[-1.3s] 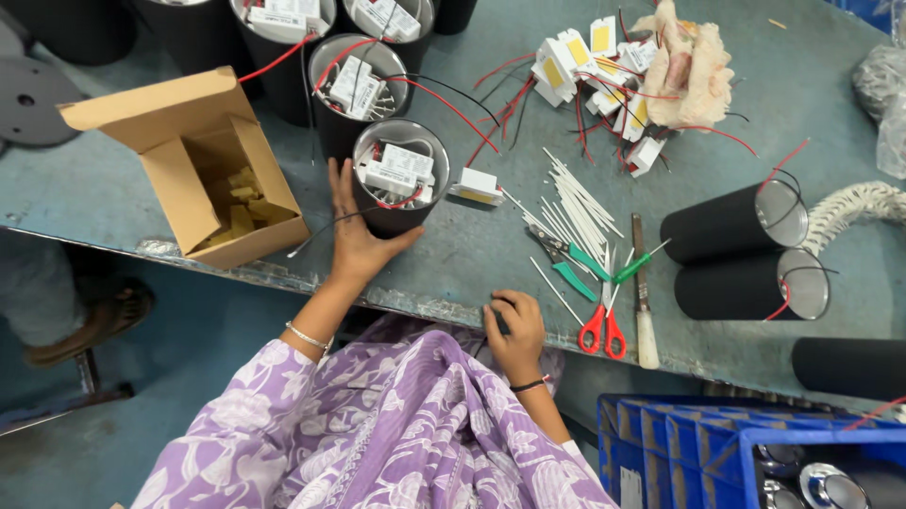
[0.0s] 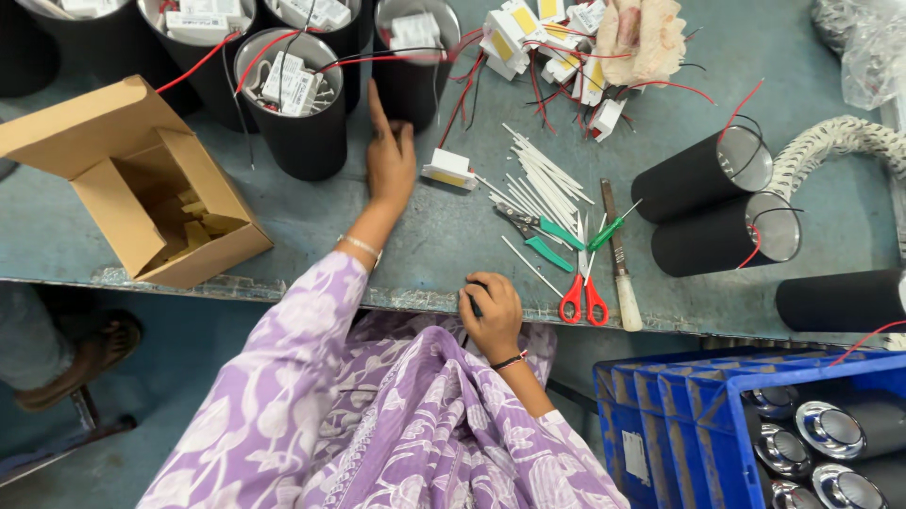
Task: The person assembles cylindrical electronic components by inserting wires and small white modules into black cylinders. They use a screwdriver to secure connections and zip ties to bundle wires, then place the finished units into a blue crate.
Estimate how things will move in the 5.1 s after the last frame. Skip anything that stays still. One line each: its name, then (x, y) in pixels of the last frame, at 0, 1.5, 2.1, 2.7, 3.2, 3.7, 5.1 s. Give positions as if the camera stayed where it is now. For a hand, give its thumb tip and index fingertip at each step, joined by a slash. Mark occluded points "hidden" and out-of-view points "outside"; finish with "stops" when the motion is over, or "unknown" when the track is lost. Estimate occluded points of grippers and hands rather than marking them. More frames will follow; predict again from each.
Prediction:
black cylinder with white modules inside: (415, 64) (388, 23) stops
black cylinder with red and black wires: (726, 236) (710, 250) (488, 271) (460, 259) (453, 264) (457, 262) (446, 280)
thin white wire sleeve: hidden hidden hidden hidden hidden (585, 228) (645, 175)
thin white wire sleeve: hidden hidden hidden hidden hidden (588, 231) (680, 174)
left hand: (410, 126)/(366, 81) (409, 126)/(395, 84) (399, 206)/(378, 168) (464, 282)/(469, 253) (457, 295)/(475, 282) (470, 265)/(482, 256) (494, 261)/(510, 244)
right hand: (460, 293)/(466, 291) (681, 272)/(715, 260) (495, 325)/(513, 309) (560, 275)/(570, 292) (551, 210)/(555, 199) (573, 222)/(577, 219) (585, 213)/(607, 181)

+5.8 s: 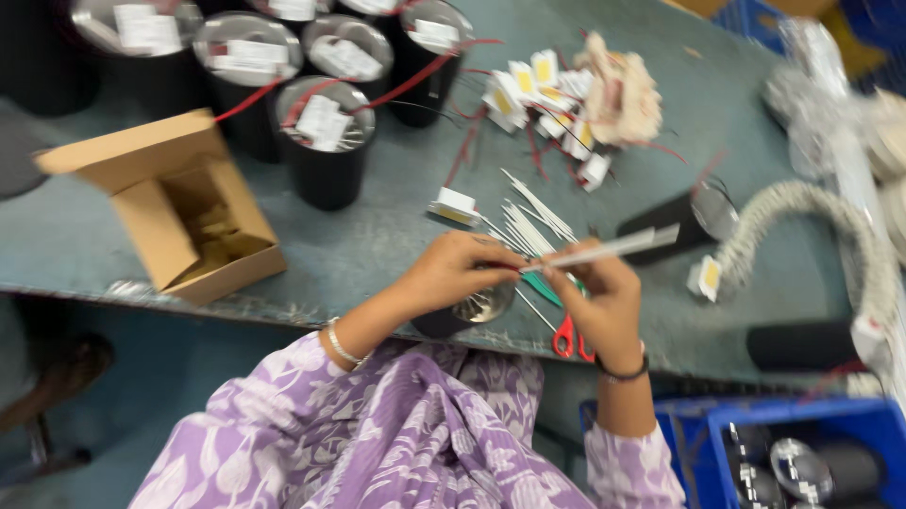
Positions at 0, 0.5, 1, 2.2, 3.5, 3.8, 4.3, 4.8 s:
thin white wire sleeve: (595, 250) (562, 272) (539, 262) (507, 264) stops
thin white wire sleeve: (612, 250) (576, 273) (594, 261) (568, 326) (563, 319) (571, 303) (548, 302) (522, 288)
left hand: (512, 279)/(524, 266) (507, 296)/(511, 284) (491, 286)/(494, 273) (500, 333)/(480, 320) (502, 328)/(493, 313) (473, 297)/(468, 279) (467, 288)/(469, 264) (469, 273)/(467, 258)
right hand: (551, 272)/(562, 249) (521, 290)/(524, 273) (527, 280)/(528, 269) (535, 310)/(543, 322) (522, 311)/(522, 299) (529, 295)/(532, 284) (487, 294)/(488, 285) (475, 294)/(481, 279)

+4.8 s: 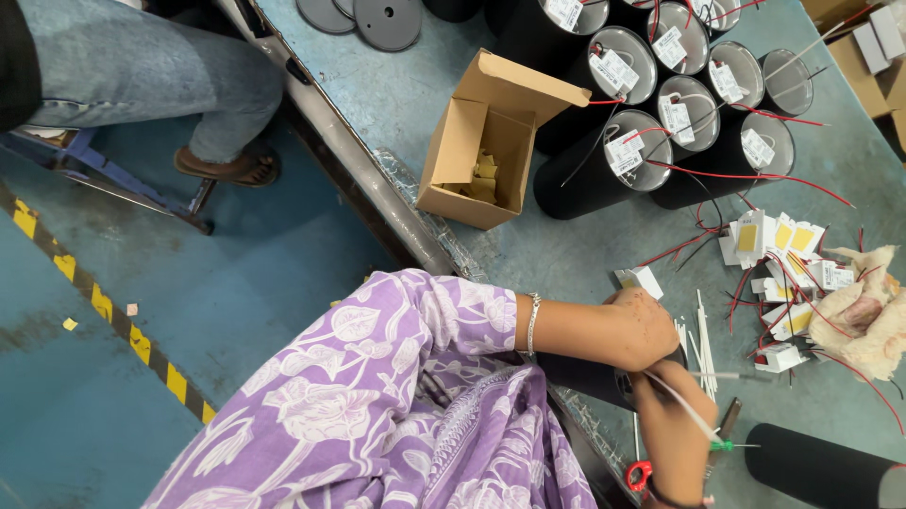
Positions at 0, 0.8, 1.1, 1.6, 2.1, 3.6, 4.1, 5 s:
black cylinder with red and black wires: (606, 375) (588, 362) (599, 353) (654, 349) (679, 360) (660, 352) (668, 354) (651, 352)
thin white wire sleeve: (682, 404) (651, 362) (645, 357) (657, 350) (644, 340) hidden hidden hidden
left hand: (631, 351)/(636, 339) (622, 342)/(624, 332) (615, 336)/(618, 326) (672, 363)/(695, 358) (698, 362)/(708, 357) (668, 349)/(676, 338) (668, 373)/(679, 365) (674, 336)/(677, 330)
right hand: (633, 372)/(647, 366) (630, 359)/(635, 351) (626, 353)/(631, 341) (627, 343)/(637, 333) (633, 339)/(639, 329) (529, 393)/(551, 386) (532, 390)/(543, 384) (533, 391)/(542, 384)

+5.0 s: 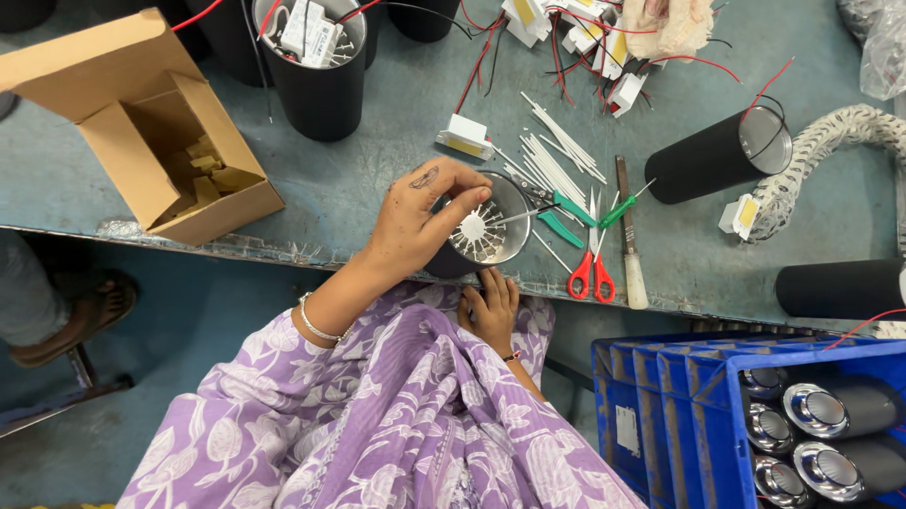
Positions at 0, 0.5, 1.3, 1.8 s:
left hand: (483, 196)/(484, 186) (484, 213)/(480, 191) (474, 203)/(477, 194) (500, 227)/(508, 206)
right hand: (466, 299)/(467, 289) (466, 299)/(467, 289) (465, 300)/(468, 289) (490, 299)/(488, 287)

